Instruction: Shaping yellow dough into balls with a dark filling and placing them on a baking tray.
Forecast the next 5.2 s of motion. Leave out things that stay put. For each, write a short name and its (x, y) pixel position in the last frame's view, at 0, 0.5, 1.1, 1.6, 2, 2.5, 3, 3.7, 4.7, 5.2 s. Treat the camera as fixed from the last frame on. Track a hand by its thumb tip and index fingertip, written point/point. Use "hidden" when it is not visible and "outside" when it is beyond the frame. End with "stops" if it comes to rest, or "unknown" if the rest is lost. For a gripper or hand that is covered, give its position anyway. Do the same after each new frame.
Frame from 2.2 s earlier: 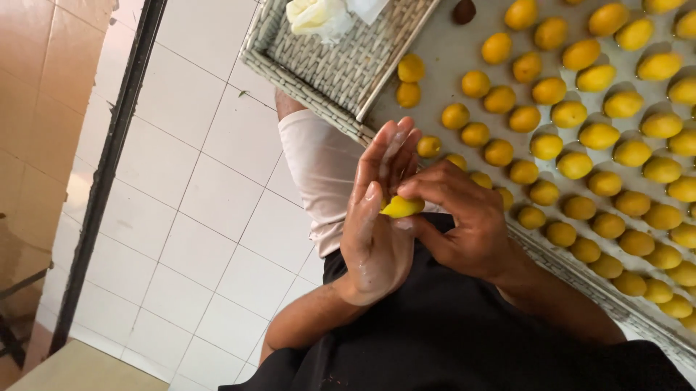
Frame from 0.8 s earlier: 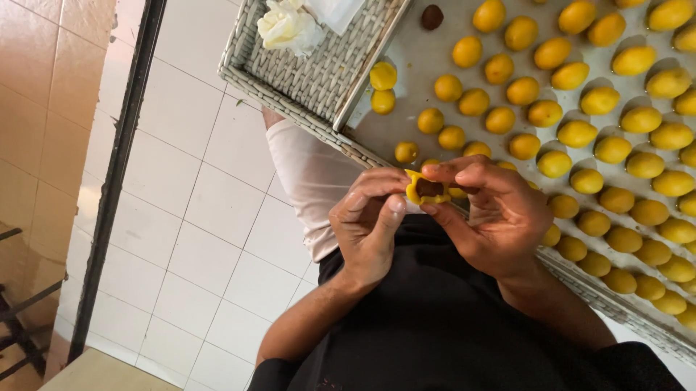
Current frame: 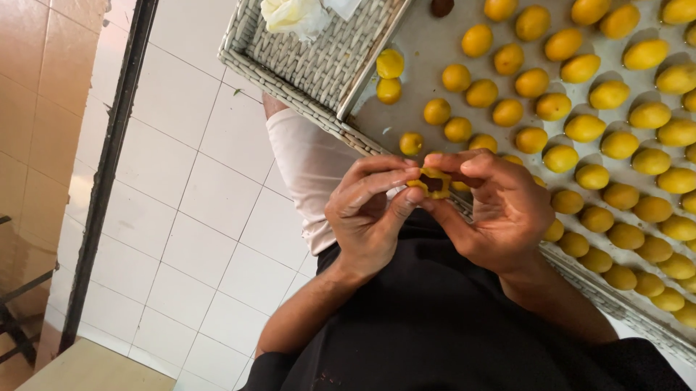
yellow dough ball with dark filling: (431, 184) (427, 187) (418, 193) (415, 189) (417, 190) (421, 187) (420, 182) (428, 181) (432, 189) (435, 198)
left hand: (420, 196)/(411, 177) (420, 198)/(403, 183) (401, 199)/(404, 170) (396, 194)/(401, 168) (403, 196)/(405, 168) (410, 193)/(411, 170) (418, 192)/(416, 168) (420, 194)/(416, 166) (415, 187)/(421, 174) (423, 204)/(429, 171)
right hand: (426, 210)/(466, 167) (427, 209)/(467, 173) (424, 224)/(472, 179) (438, 207)/(474, 187) (436, 206)/(476, 188) (430, 210)/(463, 187) (433, 183)/(446, 187) (434, 201)/(461, 173) (443, 211)/(477, 188) (431, 228)/(471, 212)

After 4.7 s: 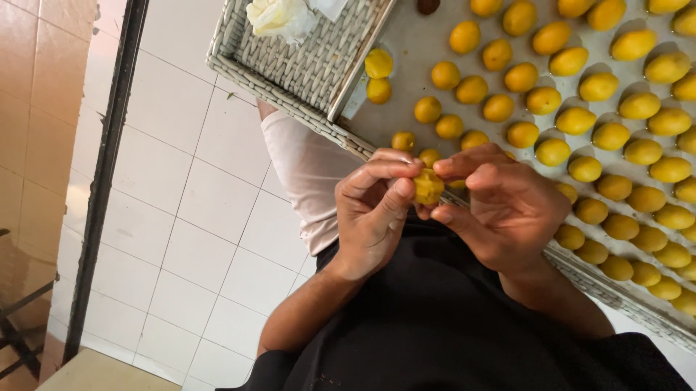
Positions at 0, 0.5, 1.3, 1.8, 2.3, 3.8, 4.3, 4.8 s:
yellow dough ball with dark filling: (427, 187) (430, 196) (469, 240) (459, 205) (478, 194) (463, 199) (460, 201) (453, 192)
left hand: (410, 186)/(416, 172) (418, 203)/(424, 169) (452, 235)/(468, 211) (446, 217)/(451, 185) (469, 211)/(465, 180) (446, 202)/(448, 180) (447, 213)/(441, 181) (443, 207)/(439, 180)
right hand: (439, 209)/(472, 185) (427, 226)/(467, 209) (449, 267)/(504, 252) (463, 230)/(497, 205) (478, 221)/(522, 189) (459, 215)/(513, 192) (445, 219)/(483, 202) (473, 214)/(514, 195)

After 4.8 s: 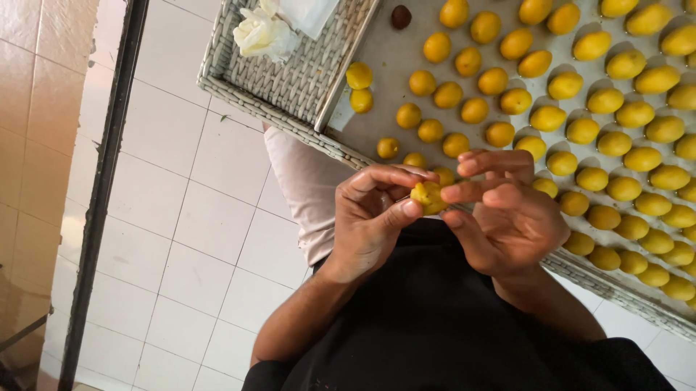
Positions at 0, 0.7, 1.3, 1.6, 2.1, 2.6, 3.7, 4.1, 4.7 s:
left hand: (420, 211)/(415, 187) (425, 210)/(420, 186) (422, 213)/(409, 192) (417, 210)/(408, 193) (416, 208)/(415, 179) (416, 208)/(410, 180) (421, 211)/(414, 186) (401, 191)/(414, 167) (413, 199)/(415, 173)
right hand: (448, 216)/(482, 197) (447, 212)/(475, 192) (440, 218)/(466, 195) (428, 223)/(463, 214) (431, 218)/(458, 204) (423, 221)/(456, 200) (435, 207)/(464, 192) (430, 206)/(474, 173) (426, 207)/(458, 200)

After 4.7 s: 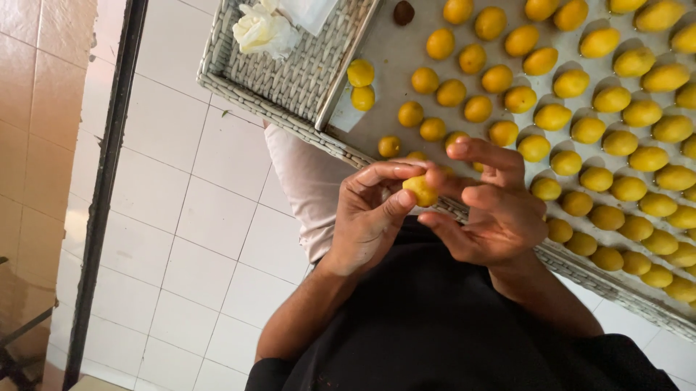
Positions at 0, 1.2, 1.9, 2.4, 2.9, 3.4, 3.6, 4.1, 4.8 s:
yellow dough ball with dark filling: (421, 191) (428, 193) (428, 192) (422, 187) (422, 188) (431, 189) (437, 195) (440, 196) (432, 196)
left hand: (414, 200)/(417, 174) (414, 200)/(420, 173) (411, 195)/(423, 171) (420, 207)/(418, 169) (417, 207)/(410, 168) (421, 205)/(421, 175) (425, 204)/(429, 184) (426, 208)/(427, 189) (420, 202)/(429, 176)
right hand: (428, 208)/(460, 202) (437, 211)/(472, 183) (439, 208)/(478, 187) (437, 202)/(474, 201) (440, 199)/(476, 202) (440, 208)/(482, 208) (432, 210)/(469, 199) (436, 211)/(469, 193) (419, 207)/(455, 192)

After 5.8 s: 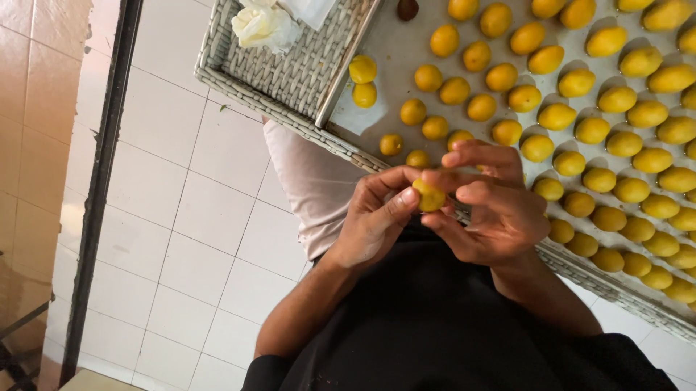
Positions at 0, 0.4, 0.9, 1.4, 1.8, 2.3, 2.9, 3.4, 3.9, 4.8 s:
yellow dough ball with dark filling: (428, 194) (431, 191) (429, 184) (424, 186) (422, 185) (430, 184) (428, 181) (424, 181) (415, 176) hidden
left hand: (415, 194)/(437, 188) (421, 198)/(435, 185) (431, 208)/(432, 169) (422, 201)/(418, 171) (418, 198)/(406, 176) (417, 193)/(421, 165) (420, 192)/(416, 167) (416, 189)/(413, 166) (397, 173)/(409, 154) (283, 170)/(376, 99)
right hand: (424, 213)/(464, 194) (431, 207)/(462, 193) (439, 199)/(472, 181) (438, 199)/(473, 188) (423, 205)/(463, 190) (432, 199)/(462, 179) (436, 193)/(466, 181) (426, 204)/(472, 190) (431, 207)/(475, 191) (364, 229)/(349, 174)

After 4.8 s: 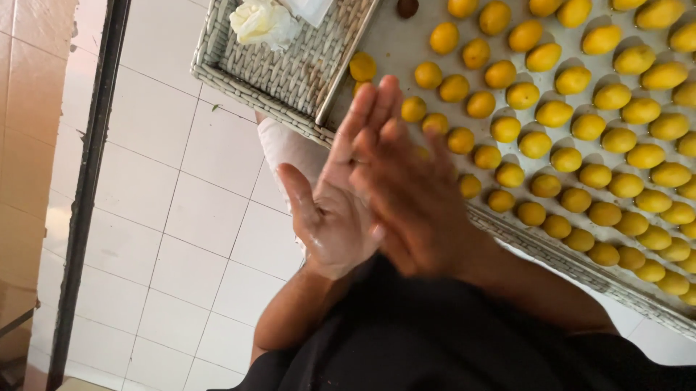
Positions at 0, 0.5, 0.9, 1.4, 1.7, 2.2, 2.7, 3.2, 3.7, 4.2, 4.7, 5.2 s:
yellow dough ball with dark filling: hidden hidden hidden (354, 212) (357, 218) (361, 228) (357, 238) (351, 248) (355, 248) (362, 235) (371, 234) (384, 216)
left hand: (284, 168)/(377, 96) (278, 208)/(331, 120) (349, 177)/(382, 156) (250, 167)/(335, 112) (315, 212)/(401, 125) (229, 173)/(333, 82) (281, 161)/(407, 108) (234, 212)/(339, 130) (256, 200)/(359, 141) (274, 170)/(383, 129) (285, 167)/(389, 130) (343, 165)/(435, 152)
right hand: (366, 228)/(350, 172) (354, 255)/(321, 217) (358, 220)/(338, 167) (356, 228)/(321, 184) (349, 234)/(323, 186) (379, 270)/(363, 219) (365, 290)/(355, 229) (362, 266)/(345, 228) (364, 269)/(342, 227) (364, 252)/(345, 215) (375, 257)/(361, 222) (462, 234)/(470, 191)

